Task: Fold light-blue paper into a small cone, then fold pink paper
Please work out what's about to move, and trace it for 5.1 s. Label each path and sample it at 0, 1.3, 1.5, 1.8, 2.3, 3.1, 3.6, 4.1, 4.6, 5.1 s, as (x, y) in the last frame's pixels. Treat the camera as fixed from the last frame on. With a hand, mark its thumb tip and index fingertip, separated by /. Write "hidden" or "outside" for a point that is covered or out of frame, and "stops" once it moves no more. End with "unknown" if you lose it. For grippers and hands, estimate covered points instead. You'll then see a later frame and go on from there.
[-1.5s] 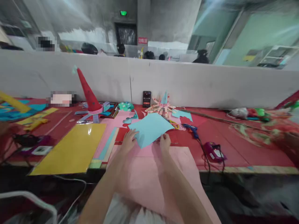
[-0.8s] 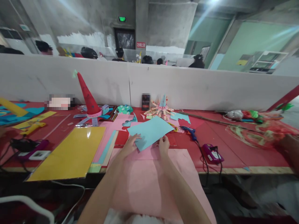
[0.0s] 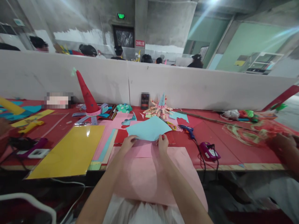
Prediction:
light-blue paper sheet: (149, 129) (142, 130) (142, 130) (138, 129) (139, 130) (140, 130) (140, 128) (137, 129) (138, 129) (143, 125)
left hand: (136, 140)/(138, 138) (135, 137)/(135, 137) (135, 137)/(136, 137) (138, 139)/(140, 139) (141, 142)/(144, 144) (143, 144)/(146, 143) (137, 137)/(139, 135) (135, 136)/(137, 134) (131, 134)/(128, 128) (144, 137)/(143, 137)
right hand: (160, 134)/(160, 132) (160, 132)/(159, 133) (153, 137)/(156, 131) (155, 134)/(156, 130) (154, 135)/(154, 133) (154, 135)/(159, 127) unknown

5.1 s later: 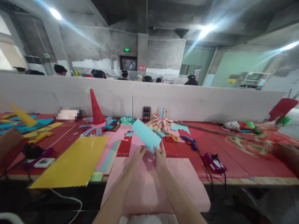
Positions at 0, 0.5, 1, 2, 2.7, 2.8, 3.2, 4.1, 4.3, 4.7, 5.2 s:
light-blue paper sheet: (146, 136) (138, 140) (136, 140) (137, 139) (138, 139) (137, 139) (137, 139) (140, 139) (140, 139) (140, 138) (136, 139)
left hand: (147, 147)/(147, 148) (147, 148)/(144, 144) (143, 146)/(141, 143) (143, 146)/(140, 143) (142, 146)/(139, 143) (142, 146)/(139, 143) (142, 145)/(140, 142) (145, 148)/(139, 142) (144, 148)/(137, 141) (143, 147)/(137, 140) (141, 146)/(138, 140)
right hand: (155, 147)/(161, 141) (151, 147)/(155, 141) (152, 147)/(155, 140) (148, 153)/(151, 143) (151, 154)/(150, 145) (151, 154)/(150, 146) (150, 153)/(151, 145) (152, 151)/(151, 149) (152, 151)/(154, 147) (152, 150)/(155, 149) (152, 153)/(150, 151)

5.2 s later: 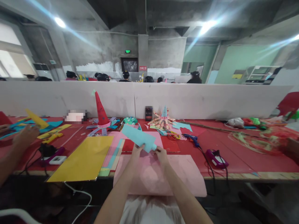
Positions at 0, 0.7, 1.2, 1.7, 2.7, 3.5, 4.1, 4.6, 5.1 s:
light-blue paper sheet: (139, 138) (136, 139) (135, 139) (137, 139) (141, 138) (143, 137) (144, 138) (145, 138) (150, 138)
left hand: (144, 143)/(141, 138) (143, 142)/(133, 136) (140, 141)/(136, 138) (145, 143)/(141, 140) (148, 147)/(144, 141) (144, 144)/(135, 136) (140, 145)/(141, 143) (141, 146)/(143, 144) (146, 147)/(149, 146)
right hand: (154, 150)/(152, 148) (156, 152)/(152, 152) (155, 152)/(151, 152) (155, 151)/(153, 150) (154, 149)/(155, 143) (159, 150)/(155, 146) (160, 149)/(158, 145) (161, 148)/(159, 144) (163, 148)/(165, 142)

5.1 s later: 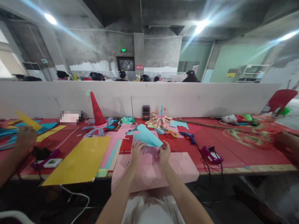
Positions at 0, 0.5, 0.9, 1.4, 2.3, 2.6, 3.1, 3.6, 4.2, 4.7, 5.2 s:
light-blue paper sheet: (148, 137) (144, 139) (145, 141) (143, 142) (142, 141) (142, 142) (142, 142) (142, 143) (142, 142) (139, 144) (138, 145)
left hand: (144, 146)/(147, 146) (145, 146)/(147, 146) (148, 150)/(150, 150) (146, 147)/(146, 147) (145, 146)/(146, 148) (146, 146)/(147, 148) (146, 146)/(146, 148) (146, 146)/(146, 148) (145, 146)/(146, 147) (140, 144)/(140, 147) (143, 146)/(143, 148)
right hand: (161, 146)/(163, 140) (160, 147)/(160, 142) (161, 146)/(161, 142) (159, 148)/(158, 143) (158, 145)/(159, 143) (157, 147)/(158, 144) (158, 147)/(158, 143) (158, 147)/(158, 143) (157, 148)/(156, 140) (157, 148)/(156, 140) (154, 149)/(154, 143)

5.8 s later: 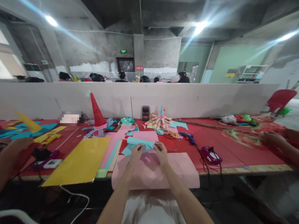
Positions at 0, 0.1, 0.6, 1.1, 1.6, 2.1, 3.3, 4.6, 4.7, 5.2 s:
light-blue paper sheet: (139, 145) (139, 144) (138, 145) (138, 143) (142, 144) (143, 145) (146, 145) (139, 144) stops
left hand: (145, 146)/(144, 148) (145, 146)/(144, 149) (143, 145)/(143, 146) (144, 148)/(145, 147) (138, 145)/(138, 146) (130, 145)/(129, 142) (135, 145)/(131, 140) (146, 152)/(151, 148) (146, 152)/(151, 147) (147, 151)/(148, 142)
right hand: (154, 145)/(156, 142) (154, 145)/(156, 142) (153, 148)/(154, 144) (150, 150)/(149, 148) (154, 147)/(155, 148) (156, 146)/(157, 147) (158, 146)/(161, 142) (151, 153)/(149, 145) stops

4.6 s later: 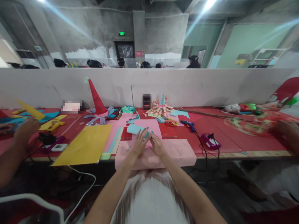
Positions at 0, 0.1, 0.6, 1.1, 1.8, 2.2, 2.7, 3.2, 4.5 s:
left hand: (146, 138)/(151, 134) (146, 138)/(151, 134) (147, 137)/(148, 129) (144, 136)/(146, 132) (142, 135)/(144, 131) (142, 135)/(144, 131) (142, 135)/(144, 131) (141, 138)/(147, 132) (144, 140)/(150, 133)
right hand: (150, 139)/(148, 132) (151, 139)/(149, 132) (150, 139)/(148, 132) (149, 143)/(144, 138) (154, 138)/(152, 139) (148, 138)/(146, 139) (147, 136)/(145, 140) (152, 138)/(149, 136) (152, 141)/(150, 144)

